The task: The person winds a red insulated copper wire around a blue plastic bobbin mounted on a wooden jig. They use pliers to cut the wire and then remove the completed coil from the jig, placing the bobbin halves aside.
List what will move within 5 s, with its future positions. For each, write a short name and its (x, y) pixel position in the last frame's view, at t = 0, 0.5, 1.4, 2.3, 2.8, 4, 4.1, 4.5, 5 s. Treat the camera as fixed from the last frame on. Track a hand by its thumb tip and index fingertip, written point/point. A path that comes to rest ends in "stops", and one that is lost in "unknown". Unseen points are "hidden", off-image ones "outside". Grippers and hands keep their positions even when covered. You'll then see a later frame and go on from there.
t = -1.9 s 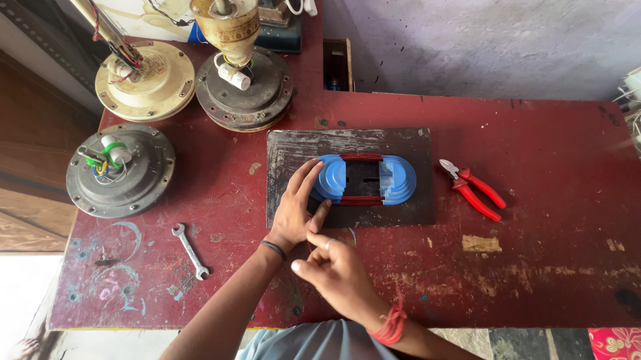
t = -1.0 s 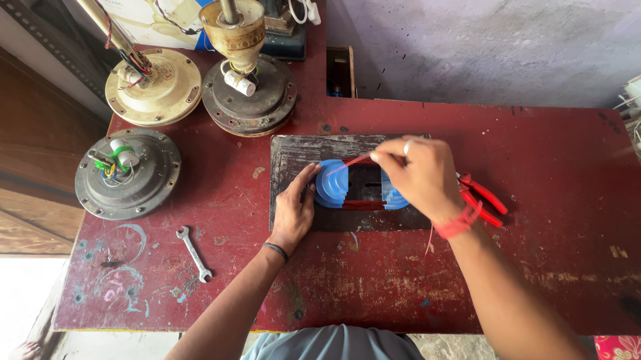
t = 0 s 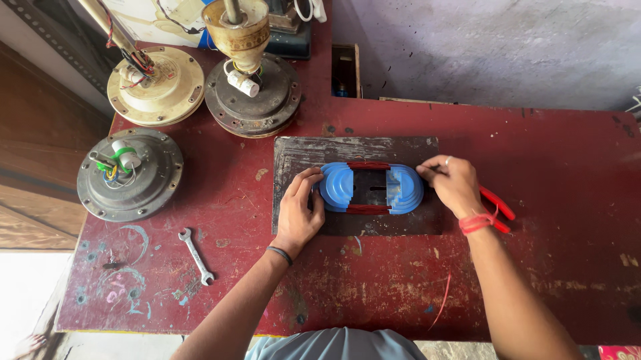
left hand: (315, 193)/(321, 175) (333, 211)/(326, 170) (357, 226)/(324, 167) (345, 212)/(324, 170) (330, 209)/(325, 172) (315, 196)/(324, 172) (317, 203)/(323, 171) (332, 211)/(325, 171) (342, 212)/(324, 170)
right hand: (420, 169)/(422, 168) (422, 199)/(423, 191) (327, 248)/(338, 223) (290, 275)/(306, 236) (359, 244)/(339, 238) (369, 144)/(376, 140) (385, 143)/(390, 142) (429, 182)/(427, 178) (395, 228)/(402, 214)

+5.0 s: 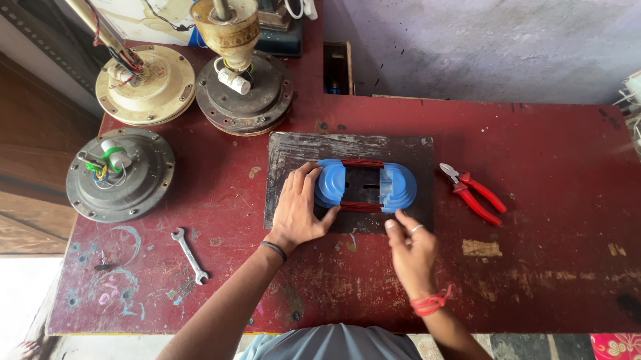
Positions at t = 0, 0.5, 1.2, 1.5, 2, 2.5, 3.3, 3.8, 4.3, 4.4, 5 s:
left hand: (337, 209)/(318, 167) (351, 226)/(316, 166) (330, 207)/(317, 169) (325, 204)/(317, 167) (313, 192)/(313, 166) (311, 192)/(313, 167) (336, 210)/(320, 168) (341, 208)/(320, 168) (355, 223)/(319, 163) (357, 229)/(320, 164) (332, 212)/(321, 171)
right hand: (390, 224)/(396, 210) (311, 246)/(332, 215) (325, 246)/(319, 228) (367, 220)/(350, 218) (355, 135)/(359, 132) (348, 124)/(354, 121) (422, 177)/(420, 173) (417, 202)/(419, 193) (335, 239)/(345, 224) (319, 249)/(336, 231) (291, 273)/(298, 260)

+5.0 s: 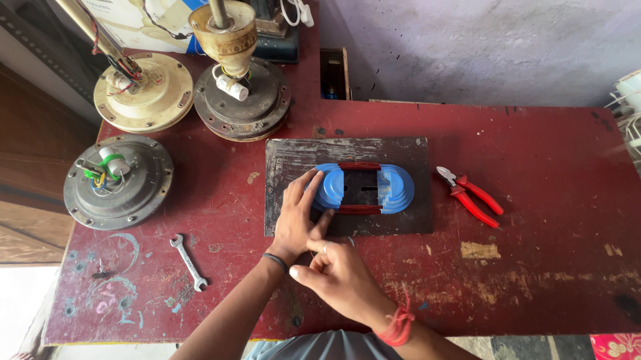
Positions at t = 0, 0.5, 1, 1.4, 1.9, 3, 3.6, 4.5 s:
left hand: (332, 212)/(320, 171) (318, 205)/(317, 172) (305, 185)/(301, 167) (305, 184)/(307, 176) (306, 187)/(309, 171) (354, 222)/(315, 162) (343, 208)/(313, 162) (309, 199)/(311, 166)
right hand: (292, 272)/(299, 259) (334, 235)/(329, 237) (351, 122)/(352, 119) (370, 130)/(378, 128) (417, 167)/(414, 162) (318, 242)/(333, 220) (293, 265)/(314, 225) (349, 200)/(352, 202)

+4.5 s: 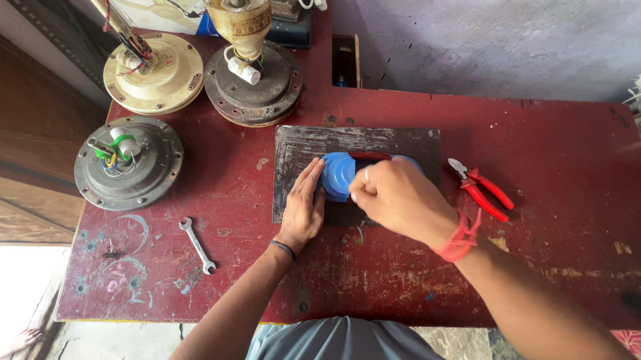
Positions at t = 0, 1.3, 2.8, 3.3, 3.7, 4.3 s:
left hand: (319, 193)/(322, 159) (349, 205)/(329, 156) (338, 202)/(326, 161) (313, 185)/(314, 160) (313, 181)/(316, 167) (338, 205)/(325, 158)
right hand: (361, 196)/(364, 198) (431, 178)/(429, 177) (291, 273)/(304, 244) (324, 173)/(333, 179) (346, 132)/(348, 130) (403, 153)/(406, 155)

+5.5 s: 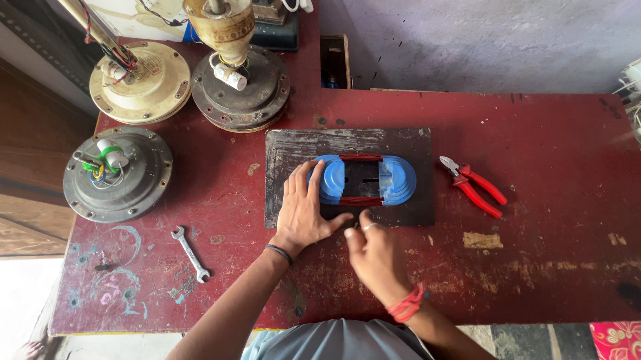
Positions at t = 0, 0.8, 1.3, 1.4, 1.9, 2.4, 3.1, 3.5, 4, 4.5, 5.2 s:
left hand: (350, 218)/(317, 160) (337, 204)/(320, 163) (314, 193)/(312, 167) (312, 192)/(311, 166) (306, 186)/(312, 171) (317, 202)/(317, 166) (345, 212)/(315, 166) (355, 219)/(316, 164) (347, 207)/(313, 165) (325, 209)/(313, 169) (308, 190)/(311, 170)
right hand: (350, 230)/(362, 213) (287, 265)/(310, 264) (337, 214)/(334, 205) (346, 189)/(345, 186) (337, 136)/(342, 133) (395, 152)/(395, 151) (415, 210)/(416, 201) (342, 239)/(355, 219) (278, 264)/(295, 259) (293, 234)/(304, 236) (341, 148)/(346, 143)

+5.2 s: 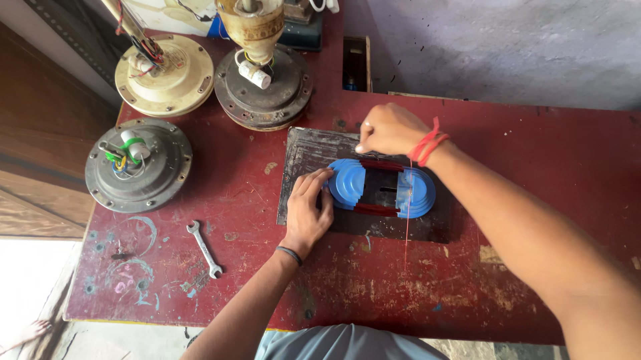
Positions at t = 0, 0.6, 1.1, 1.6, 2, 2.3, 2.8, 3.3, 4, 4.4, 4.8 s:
dark wooden jig with blue bobbin: (367, 184) (369, 184) (366, 190) (349, 219) (349, 219) (349, 219) (345, 236) (344, 239) stops
red copper wire coil: (381, 164) (382, 165) (376, 170) (360, 200) (379, 200) (382, 203) (381, 210) (374, 213) stops
red-handled cutting pliers: (492, 194) (492, 194) (492, 194) (492, 194) (492, 194) (492, 194) (492, 194) (492, 194) (492, 194) (481, 189) (468, 255)
left hand: (326, 190)/(331, 170) (365, 212)/(342, 162) (358, 216)/(335, 168) (326, 190)/(326, 178) (384, 190)/(382, 195) (389, 195)/(386, 196) (379, 208)/(378, 205) (381, 199)/(380, 199) stops
right hand: (362, 149)/(366, 145) (407, 127)/(409, 135) (403, 160)/(404, 160) (389, 193)/(389, 194) (394, 191)/(393, 192) (396, 191)/(395, 191) (391, 199)/(392, 201) (393, 196)/(395, 199) (409, 193)/(411, 195) (478, 213)/(495, 183) (483, 279)/(444, 253)

